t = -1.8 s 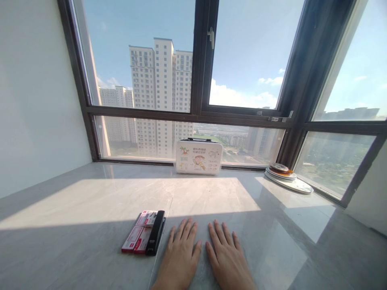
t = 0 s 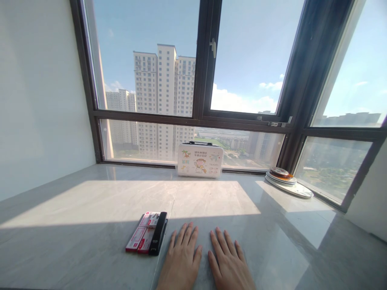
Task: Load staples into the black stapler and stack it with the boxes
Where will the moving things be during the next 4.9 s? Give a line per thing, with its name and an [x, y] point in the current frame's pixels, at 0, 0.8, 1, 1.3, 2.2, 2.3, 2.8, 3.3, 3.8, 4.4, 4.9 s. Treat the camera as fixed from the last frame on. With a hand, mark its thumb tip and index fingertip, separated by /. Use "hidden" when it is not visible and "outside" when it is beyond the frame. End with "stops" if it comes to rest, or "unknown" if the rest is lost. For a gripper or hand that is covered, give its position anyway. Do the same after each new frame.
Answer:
black stapler: [158, 234] [158, 234] [158, 234] [158, 234] [158, 234] [158, 234] [187, 235] [194, 227] [209, 227] stops
pink staple box: [146, 240] [146, 240] [146, 240] [146, 240] [146, 240] [146, 240] [146, 240] [146, 240] [146, 240] [189, 260] [208, 252]
right hand: [209, 253]/[211, 233] [208, 258]/[212, 237] [208, 258]/[211, 237] [208, 260]/[211, 239] [205, 250]/[202, 245] [183, 235]/[184, 224] [184, 236]/[179, 221] [192, 225]/[193, 221] [241, 221]/[232, 220] [203, 250]/[205, 262] [220, 243]/[225, 249]

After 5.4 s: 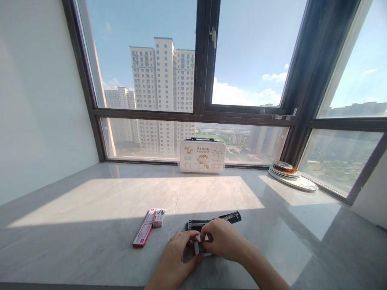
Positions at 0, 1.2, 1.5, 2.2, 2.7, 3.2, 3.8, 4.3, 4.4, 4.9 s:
black stapler: [212, 222] [212, 225] [212, 230] [212, 229] [213, 231] [200, 230] [228, 233] [208, 237] stops
pink staple box: [200, 248] [209, 251] [209, 251] [209, 251] [209, 251] [209, 251] [199, 244] [200, 245] [199, 245] [201, 251]
pink staple box: [142, 234] [142, 234] [142, 234] [142, 234] [142, 234] [142, 234] [142, 234] [142, 234] [142, 234] [155, 250]
left hand: [198, 257]/[201, 237] [194, 236]/[193, 229] [194, 241]/[193, 235] [194, 241]/[192, 237] [195, 242]/[193, 236] [188, 242]/[191, 229] [197, 260]/[205, 234] [196, 263]/[196, 224] [193, 254]/[193, 224] [154, 261]/[156, 250]
right hand: [208, 244]/[204, 245] [207, 241]/[205, 239] [202, 229]/[199, 229] [202, 237]/[202, 235] [227, 219]/[223, 220] [202, 233]/[205, 232] [225, 229]/[226, 239] [208, 233]/[203, 231] [211, 231]/[207, 228] [212, 234]/[210, 229]

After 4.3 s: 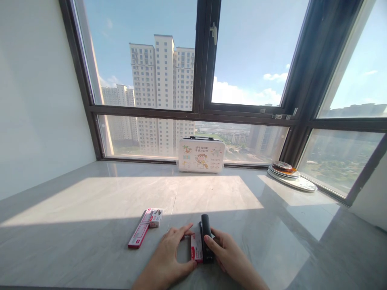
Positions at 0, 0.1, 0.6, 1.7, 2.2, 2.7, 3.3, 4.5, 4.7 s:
black stapler: [206, 238] [206, 237] [206, 237] [207, 238] [207, 237] [208, 237] [207, 236] [242, 228] [264, 226]
pink staple box: [197, 247] [196, 248] [197, 255] [197, 255] [197, 255] [198, 259] [199, 262] [235, 247] [258, 244]
pink staple box: [138, 235] [138, 235] [151, 251] [197, 245] [197, 245] [198, 250] [198, 257] [233, 243] [256, 239]
pink staple box: [147, 216] [147, 216] [147, 216] [144, 223] [183, 241] [199, 242] [198, 243] [234, 233] [256, 230]
small white staple box: [156, 217] [156, 217] [156, 217] [156, 217] [156, 217] [156, 217] [178, 220] [227, 217] [246, 215]
left hand: [193, 265]/[194, 225] [190, 256]/[190, 224] [150, 263]/[152, 251] [142, 232]/[144, 221] [184, 253]/[183, 229] [208, 266]/[202, 226] [180, 216]/[171, 231] [229, 225]/[223, 229] [248, 225]/[243, 221]
right hand: [206, 235]/[201, 232] [209, 232]/[205, 228] [210, 235]/[208, 230] [207, 239]/[207, 231] [207, 239]/[206, 231] [209, 237]/[206, 232] [203, 267]/[203, 243] [241, 253]/[236, 240] [262, 247]/[256, 237]

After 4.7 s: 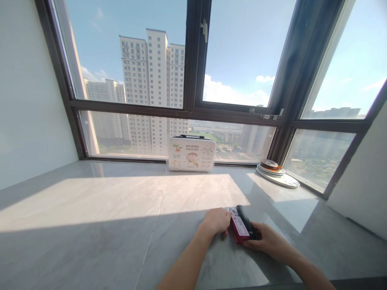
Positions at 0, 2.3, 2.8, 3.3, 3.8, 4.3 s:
left hand: [234, 222]/[229, 219] [186, 245]/[189, 250] [182, 239]/[183, 221] stops

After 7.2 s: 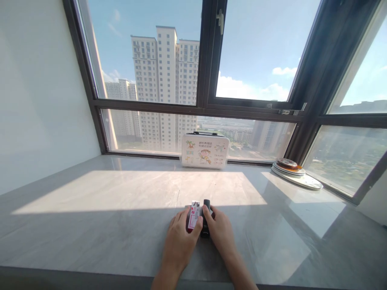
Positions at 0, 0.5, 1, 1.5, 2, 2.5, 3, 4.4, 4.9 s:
black stapler: [206, 219] [224, 227] [225, 228] [224, 229] [207, 222] [217, 221] [218, 224] stops
pink staple box: [221, 231] [191, 227] [191, 227] [196, 221] [206, 243] [204, 242] [202, 243] [208, 244] [209, 242]
pink staple box: [192, 228] [179, 222] [177, 206] stops
pink staple box: [193, 217] [179, 213] [159, 230] [164, 223] stops
small white staple box: [196, 206] [204, 204] stops
left hand: [199, 219]/[192, 207] [184, 215]/[180, 208] [164, 228]/[159, 225] [199, 221]/[195, 212] [210, 255]/[210, 232] [200, 252]/[201, 236] [200, 254]/[199, 239] [191, 244]/[186, 246] [206, 243]/[202, 238]
right hand: [207, 206]/[205, 214] [225, 214]/[224, 217] [225, 214]/[223, 220] [226, 235]/[228, 226] [217, 226]/[207, 219] [241, 203]/[230, 205] [210, 237]/[215, 248] [220, 233]/[223, 246] [235, 231]/[241, 238]

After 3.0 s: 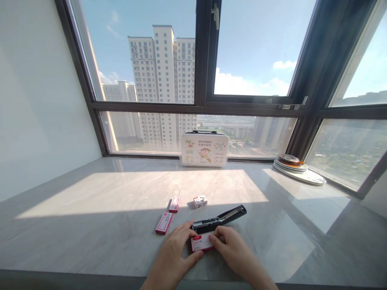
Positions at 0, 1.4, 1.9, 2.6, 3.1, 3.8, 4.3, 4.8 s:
black stapler: [218, 221] [218, 221] [218, 221] [204, 221] [207, 217] [211, 217] [229, 220] [228, 226]
pink staple box: [203, 242] [208, 243] [209, 241] [211, 244] [204, 239] [181, 221] [195, 214] [205, 222]
small white staple box: [200, 201] [200, 201] [200, 201] [200, 201] [200, 201] [200, 201] [206, 201] [205, 208]
left hand: [200, 253]/[198, 238] [191, 244]/[186, 245] [205, 242]/[202, 238] [207, 242]/[203, 240] [207, 243]/[204, 240] [184, 218]/[183, 200] [199, 214]/[202, 197] [208, 221]/[208, 206]
right hand: [210, 236]/[216, 247] [220, 232]/[223, 244] [235, 229]/[241, 236] [198, 224]/[203, 221] [205, 217]/[209, 217] [211, 218]/[211, 216] [225, 215]/[226, 214] [226, 216]/[222, 222]

